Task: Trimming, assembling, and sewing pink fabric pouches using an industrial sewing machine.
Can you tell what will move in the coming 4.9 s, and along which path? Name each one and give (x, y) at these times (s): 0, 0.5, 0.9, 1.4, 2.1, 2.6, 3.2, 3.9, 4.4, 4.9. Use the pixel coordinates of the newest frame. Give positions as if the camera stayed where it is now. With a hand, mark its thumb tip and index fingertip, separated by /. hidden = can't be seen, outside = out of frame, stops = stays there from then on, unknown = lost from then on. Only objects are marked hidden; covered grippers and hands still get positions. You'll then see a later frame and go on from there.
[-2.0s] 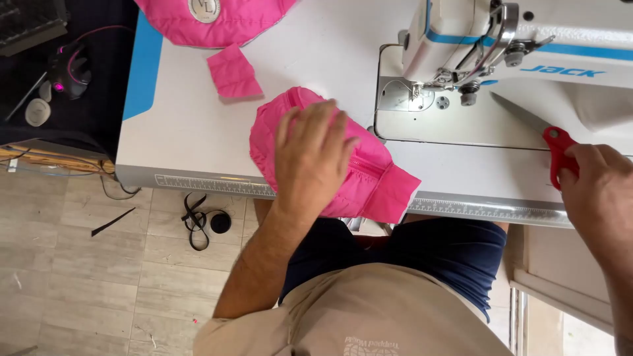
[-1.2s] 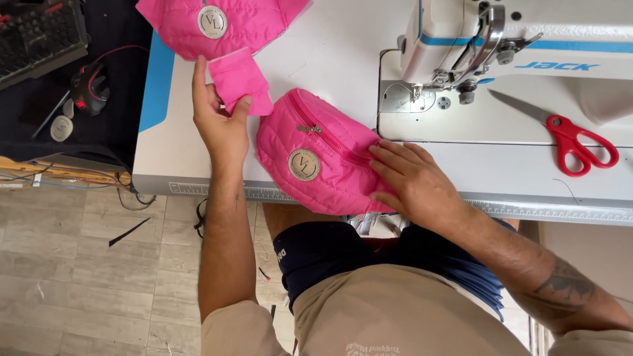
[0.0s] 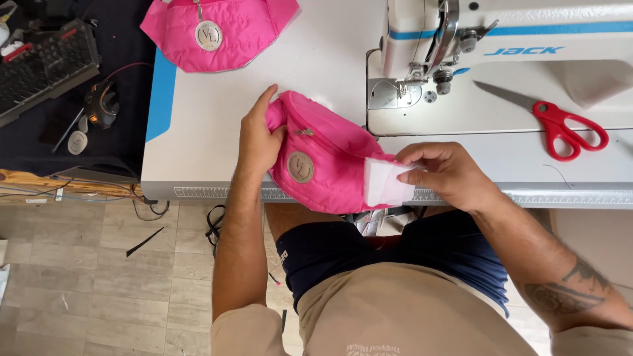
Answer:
pink zippered pouch panel: (326, 153) (336, 175) (339, 187) (355, 187) (322, 151) (323, 177) (327, 172) (336, 114) (309, 117) (319, 132)
small pink fabric tab with white backing: (388, 183) (368, 183) (369, 190) (384, 186) (370, 156) (376, 177) (378, 159) (363, 166) (376, 135) (360, 122)
left hand: (284, 128)/(274, 86) (332, 151)/(358, 105) (372, 178)/(364, 152) (359, 169)/(359, 141) (370, 109)/(376, 101) (380, 122)/(400, 116) (338, 141)/(335, 124) (337, 93)/(346, 89) (366, 117)/(365, 67) (367, 105)/(382, 89)
right hand: (397, 180)/(398, 169) (373, 178)/(377, 169) (373, 178)/(374, 170) (390, 173)/(391, 166) (374, 157)/(380, 158) (376, 175)/(383, 174) (383, 155)/(393, 158) (372, 165)/(379, 165) (383, 144)/(389, 143) (393, 155)/(395, 151)

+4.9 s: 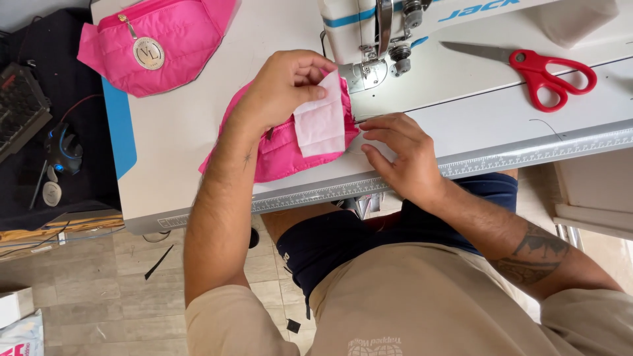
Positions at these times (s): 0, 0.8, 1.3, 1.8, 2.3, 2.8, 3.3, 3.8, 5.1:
pink zippered pouch panel: (282, 133) (261, 131) (264, 128) (276, 126) (276, 124) (277, 124) (276, 126) (269, 126) (270, 136)
small pink fabric tab with white backing: (319, 117) (333, 121) (336, 124) (331, 112) (331, 117) (331, 117) (338, 121) (339, 113) (337, 114)
left hand: (326, 94)/(338, 72) (341, 101)/(346, 64) (353, 101)/(355, 74) (329, 93)/(338, 69) (329, 105)/(341, 77) (328, 101)/(338, 81) (326, 101)/(327, 105) (345, 146)/(341, 113) (346, 142)/(334, 118)
right hand: (363, 143)/(365, 138) (348, 145)/(360, 126) (350, 149)/(347, 145) (353, 150)/(354, 137) (354, 160)/(355, 143) (353, 162)/(354, 141) (352, 162)/(354, 141) (353, 161)/(350, 139) (359, 114)/(353, 97)

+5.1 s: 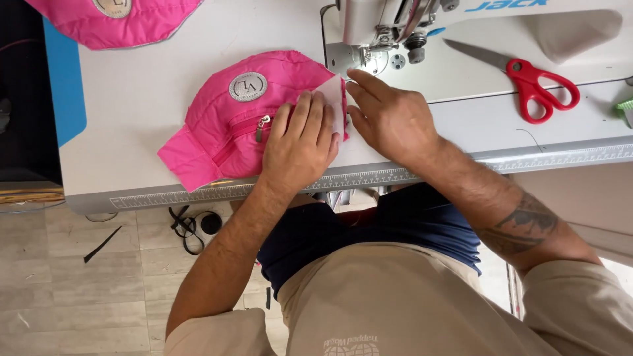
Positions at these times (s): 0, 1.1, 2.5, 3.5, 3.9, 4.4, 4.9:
pink zippered pouch panel: (255, 117) (258, 114) (244, 122) (290, 107) (300, 101) (301, 97) (294, 99)
small pink fabric tab with white backing: (331, 102) (336, 100) (327, 106) (366, 98) (368, 103) (364, 105) (358, 107)
left hand: (338, 132)/(328, 105) (348, 129)/(329, 102) (339, 136)/(325, 109) (368, 119)/(356, 100) (368, 121)/(362, 101) (346, 111)/(358, 95) (338, 112)/(351, 93)
right hand: (353, 104)/(349, 86) (359, 112)/(356, 95) (397, 83)/(407, 69) (386, 119)/(386, 103) (383, 122)/(381, 110) (380, 124)/(380, 103) (378, 127)/(383, 111)

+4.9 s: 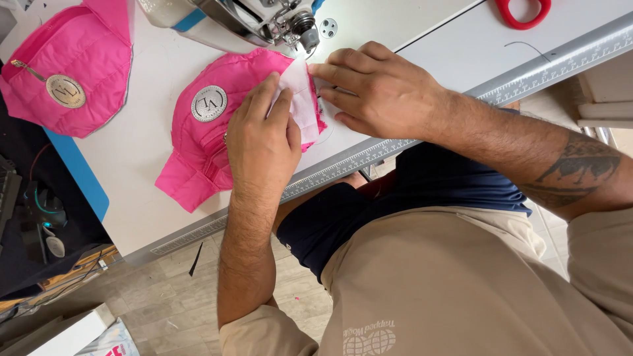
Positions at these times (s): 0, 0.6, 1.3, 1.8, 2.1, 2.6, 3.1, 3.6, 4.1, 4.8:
small pink fabric tab with white backing: (301, 99) (300, 100) (301, 104) (302, 104) (308, 93) (302, 82) (302, 80) (300, 73) (302, 72) (287, 72)
left hand: (283, 113)/(287, 88) (289, 114)/(287, 83) (291, 112)/(282, 84) (293, 110)/(282, 82) (298, 99)/(285, 67) (292, 92)/(279, 60) (293, 88)/(278, 60) (293, 84)/(276, 57) (295, 85)/(278, 55) (315, 110)/(302, 100)
right hand: (332, 110)/(330, 91) (335, 117)/(325, 88) (318, 117)/(297, 84) (325, 115)/(299, 78) (327, 105)/(304, 68) (320, 97)/(297, 59) (326, 95)/(301, 55) (327, 95)/(302, 47) (326, 97)/(311, 47) (338, 118)/(328, 97)

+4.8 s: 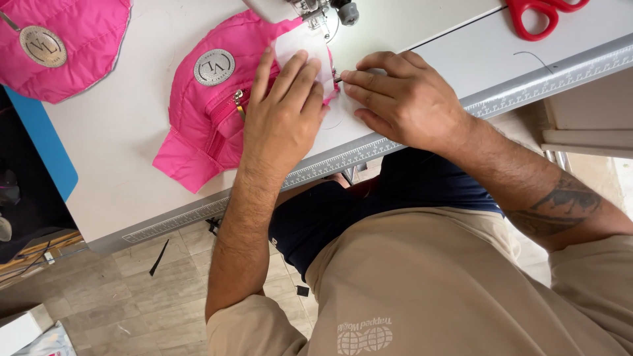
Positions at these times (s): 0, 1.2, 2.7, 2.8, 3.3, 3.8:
left hand: (329, 97)/(319, 85) (327, 87)/(326, 76) (309, 63)/(316, 56) (308, 71)/(318, 59) (314, 80)/(321, 89) (317, 86)/(326, 92)
right hand: (353, 106)/(346, 84) (349, 108)/(338, 87) (336, 117)/(326, 61) (336, 117)/(331, 66) (337, 110)/(335, 76) (340, 96)/(338, 69)

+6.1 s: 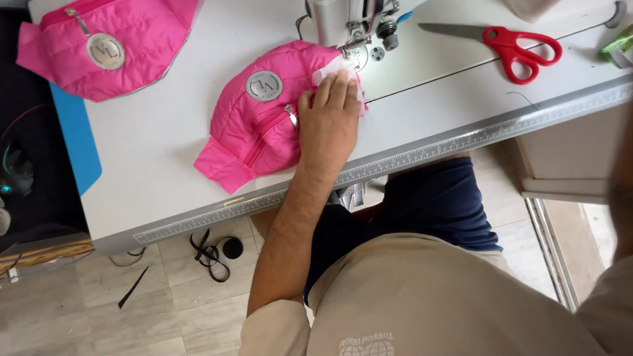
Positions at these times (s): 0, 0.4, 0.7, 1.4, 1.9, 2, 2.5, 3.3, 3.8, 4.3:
pink zippered pouch panel: (279, 111) (277, 105) (276, 104) (278, 107) (277, 112) (278, 111) (277, 108) (277, 104) (275, 99) (273, 93)
small pink fabric tab with white backing: (338, 73) (337, 67) (337, 66) (340, 71) (336, 74) (338, 71) (337, 68) (334, 59) stops
left hand: (356, 103)/(351, 83) (354, 95)/(351, 80) (354, 92)/(351, 77) (354, 96)/(351, 82) (357, 101)/(353, 84) (357, 98)/(353, 83) (357, 100)/(355, 78) (357, 83)/(351, 65) (349, 74)/(347, 64) (350, 81)/(344, 79)
right hand: (578, 4)/outside (372, 84)/(377, 59) (370, 80)/(378, 52) (382, 80)/(378, 51) (375, 82)/(376, 51) (376, 82)/(376, 52) (375, 83)/(375, 58) (369, 94)/(362, 79) (377, 86)/(369, 81) (368, 100)/(358, 89)

